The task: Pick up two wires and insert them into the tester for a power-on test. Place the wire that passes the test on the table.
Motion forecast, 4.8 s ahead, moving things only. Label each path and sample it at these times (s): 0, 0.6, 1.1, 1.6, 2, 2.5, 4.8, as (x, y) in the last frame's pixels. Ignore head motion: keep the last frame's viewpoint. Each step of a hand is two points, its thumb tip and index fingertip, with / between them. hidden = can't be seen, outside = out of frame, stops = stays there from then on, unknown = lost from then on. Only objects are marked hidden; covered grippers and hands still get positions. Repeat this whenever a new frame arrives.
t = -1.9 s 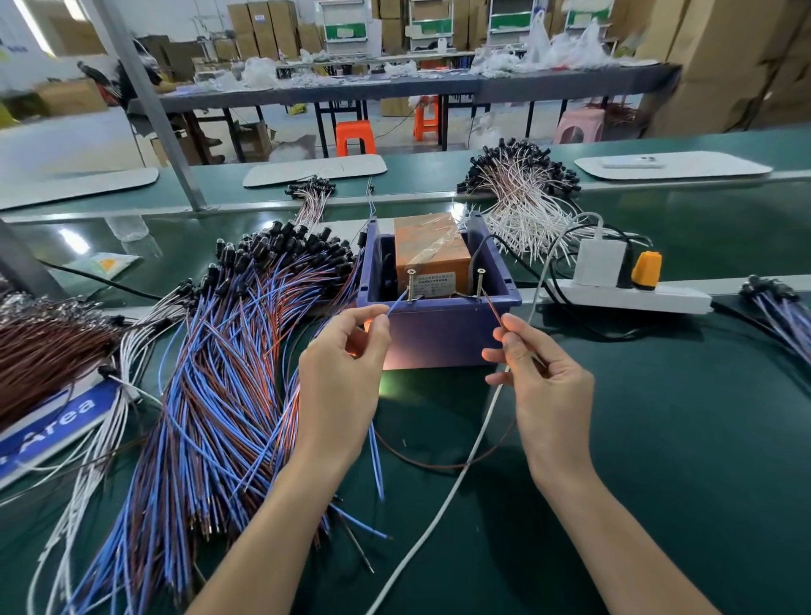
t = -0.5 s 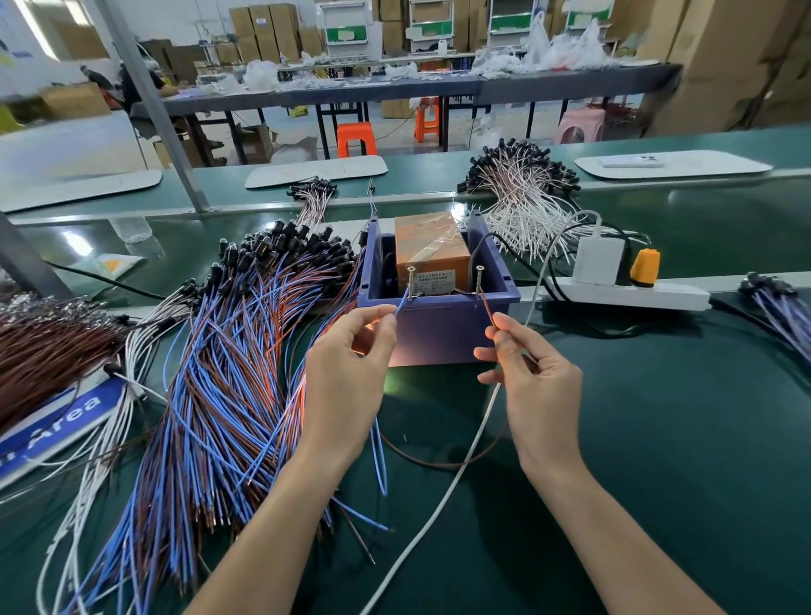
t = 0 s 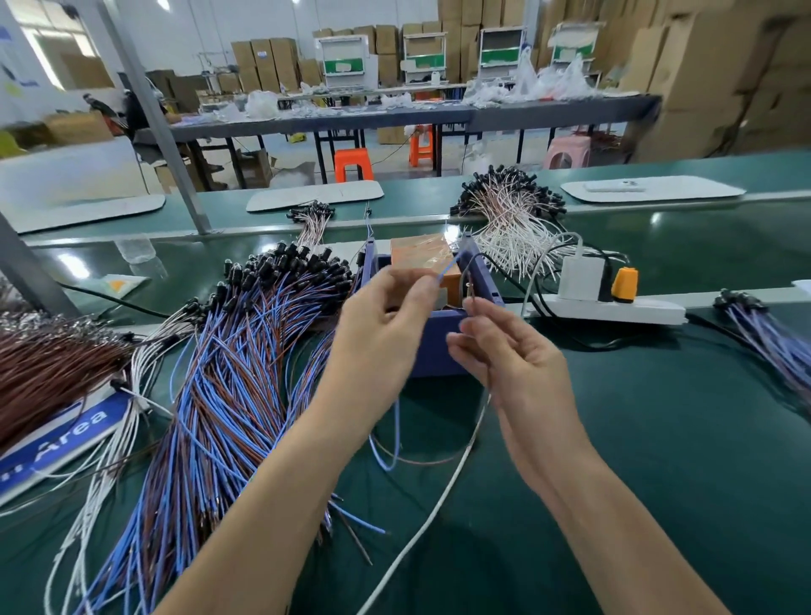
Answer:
blue and brown wire with black lamp socket: (394, 459) (579, 287) (652, 330) outside outside hidden hidden
left hand: (430, 279)/(441, 279) (548, 336)/(570, 347) (607, 300)/(595, 297) (736, 272)/(756, 272) (721, 340)/(775, 304) (620, 267)/(647, 249) (357, 123)/(383, 153)
right hand: (476, 319)/(463, 304) (674, 186)/(680, 150) (766, 336)/(754, 319) outside outside (604, 322)/(598, 303) (513, 171)/(453, 189)

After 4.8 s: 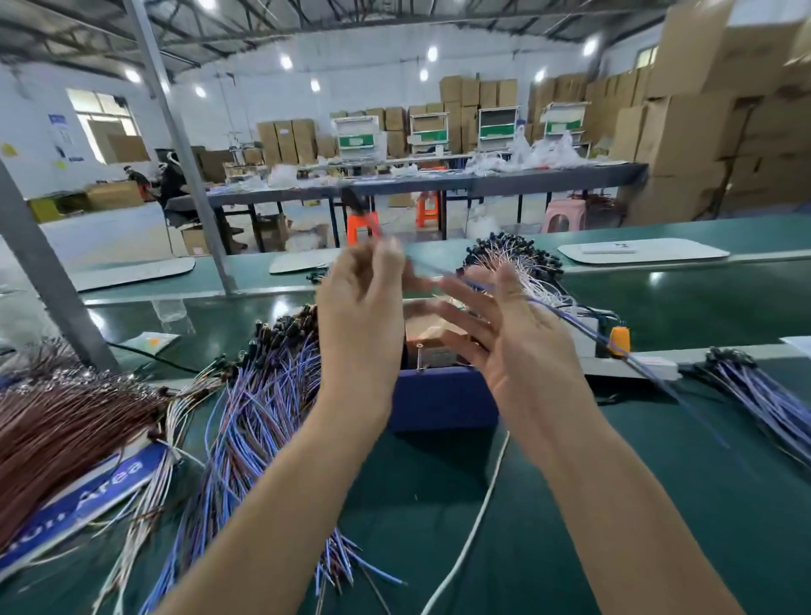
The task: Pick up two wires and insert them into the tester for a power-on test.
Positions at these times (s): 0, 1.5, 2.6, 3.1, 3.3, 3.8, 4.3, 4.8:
blue and brown wire with black lamp socket: (539, 304) (481, 558) (396, 523) stops
left hand: (388, 230)/(406, 249) (467, 417)/(478, 435) (392, 385)/(400, 372) (393, 387)/(401, 376) (394, 388)/(401, 375) (390, 389)/(398, 378) stops
right hand: (505, 262)/(459, 272) (479, 439)/(470, 420) (506, 403)/(501, 385) (496, 402)/(493, 385) (496, 404)/(491, 386) (500, 407)/(493, 391) stops

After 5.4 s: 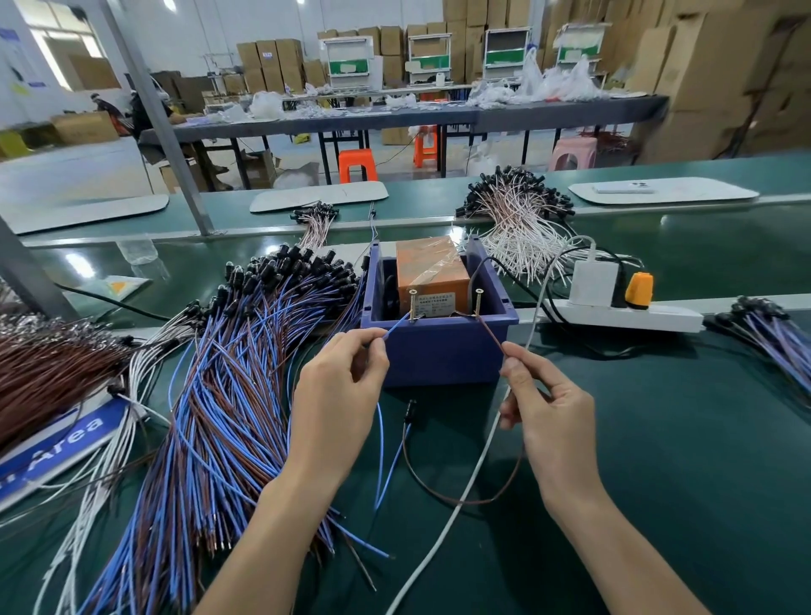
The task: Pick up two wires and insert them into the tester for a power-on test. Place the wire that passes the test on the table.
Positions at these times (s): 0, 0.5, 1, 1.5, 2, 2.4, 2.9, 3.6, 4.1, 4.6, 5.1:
blue and brown wire with black lamp socket: (390, 472) (419, 422) (429, 186) (369, 160) (357, 189) (377, 231) stops
blue and brown wire with black lamp socket: hidden hidden hidden hidden hidden hidden hidden hidden hidden (194, 184) (558, 221)
left hand: (377, 341)/(385, 334) (419, 254)/(436, 254) (418, 149)/(466, 179) (257, 140)/(258, 147) (332, 115)/(342, 115) (359, 151)/(359, 158) (294, 200)/(307, 204) (251, 297)/(254, 302) (264, 273)/(258, 269) (156, 32)/(129, 21) (590, 204)/(604, 130)
right hand: (510, 364)/(504, 345) (457, 286)/(437, 268) outside (450, 75)/(445, 90) (380, 154)/(366, 141) (450, 174)/(440, 139) (428, 124)/(414, 91) (486, 377)/(464, 363) (526, 371)/(506, 354) (538, 374)/(518, 358) (579, 186)/(488, 188)

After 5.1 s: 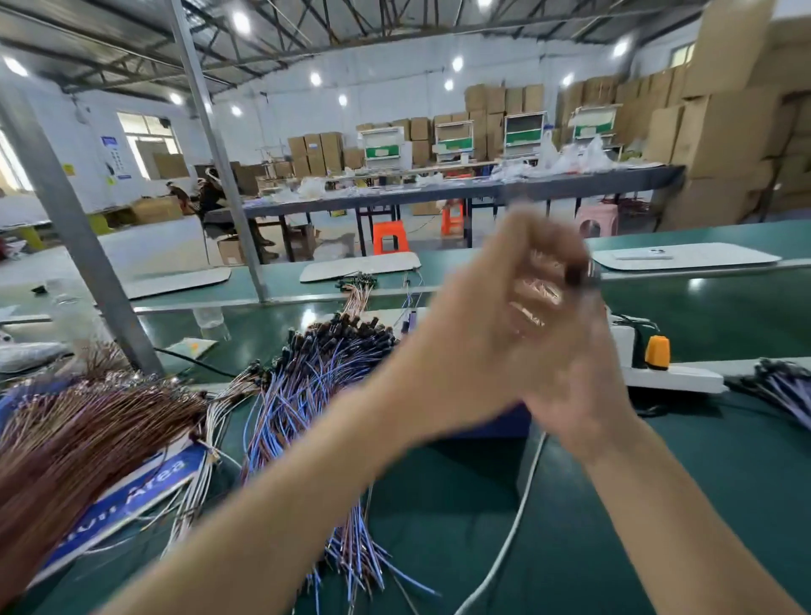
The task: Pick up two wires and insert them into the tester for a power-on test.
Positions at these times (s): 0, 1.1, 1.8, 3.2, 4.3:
blue and brown wire with black lamp socket: (558, 304) (500, 544) (485, 532) (486, 550) (490, 551)
left hand: (571, 298)/(573, 258) (477, 426)/(492, 406) (409, 399)/(411, 397) (416, 398)/(424, 400) (428, 403)/(435, 406)
right hand: (577, 274)/(507, 278) (505, 444)/(487, 444) (558, 419)/(535, 408) (534, 425)/(533, 391) (529, 430)/(520, 403)

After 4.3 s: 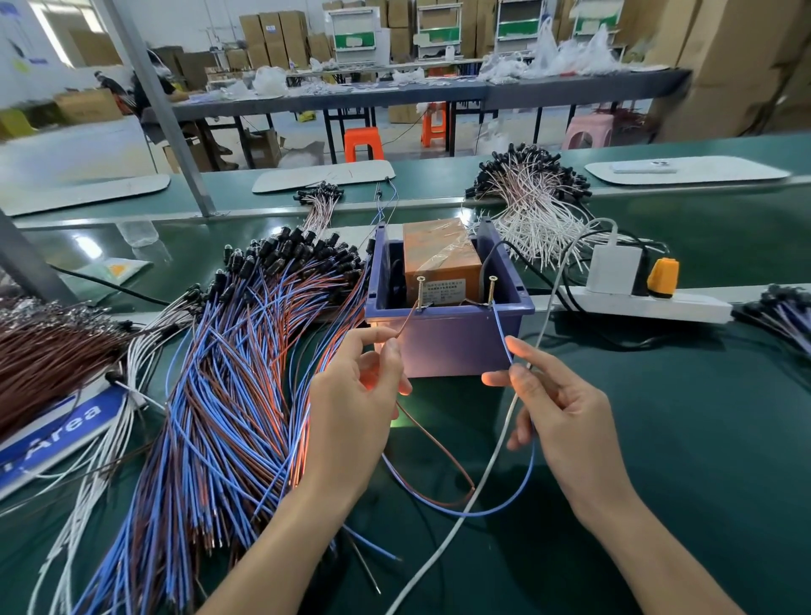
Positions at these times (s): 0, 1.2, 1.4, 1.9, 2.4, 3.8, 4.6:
blue and brown wire with black lamp socket: (461, 512) (463, 513) (468, 505) (489, 502) (541, 436) outside outside
left hand: (392, 342)/(400, 345) (384, 338)/(390, 346) (370, 326)/(374, 342) (486, 387)/(496, 363) (530, 457)/(536, 434) (742, 305)/(734, 308) outside
right hand: (514, 371)/(507, 340) (519, 369)/(511, 337) (536, 358)/(520, 348) (513, 345)/(497, 342) (613, 307)/(588, 288) outside outside

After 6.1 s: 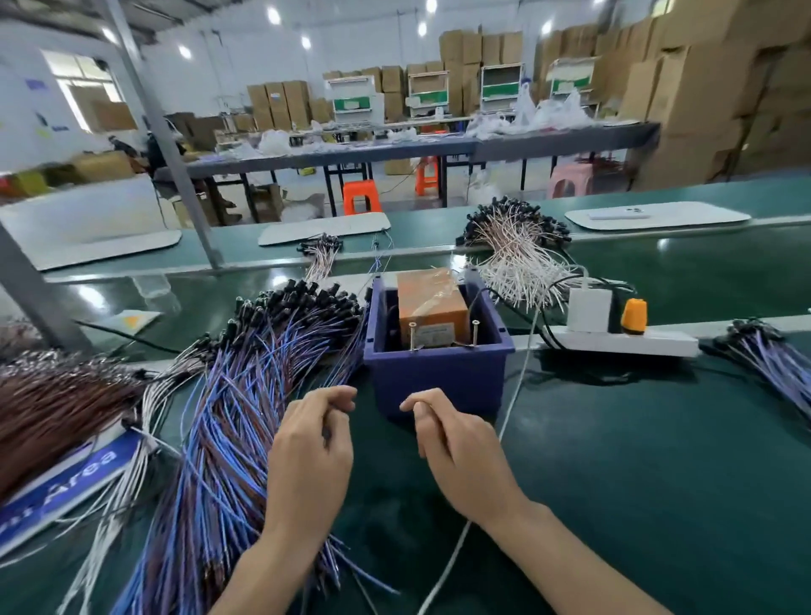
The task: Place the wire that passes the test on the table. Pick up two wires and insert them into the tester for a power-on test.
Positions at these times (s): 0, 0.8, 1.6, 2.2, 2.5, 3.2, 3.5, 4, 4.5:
blue and brown wire with black lamp socket: hidden hidden (275, 347) (363, 333) (456, 318) (454, 511) (462, 517) (451, 519) (452, 515)
left hand: (334, 411)/(355, 398) (286, 349)/(286, 344) (259, 261)/(269, 272) unknown
right hand: (422, 404)/(405, 406) (458, 392)/(435, 401) (463, 393)/(441, 398) (444, 386)/(398, 418) (489, 367)/(410, 368) (513, 373)/(469, 405) (494, 382)/(457, 394) (481, 393)/(455, 398) (467, 397)/(436, 412)

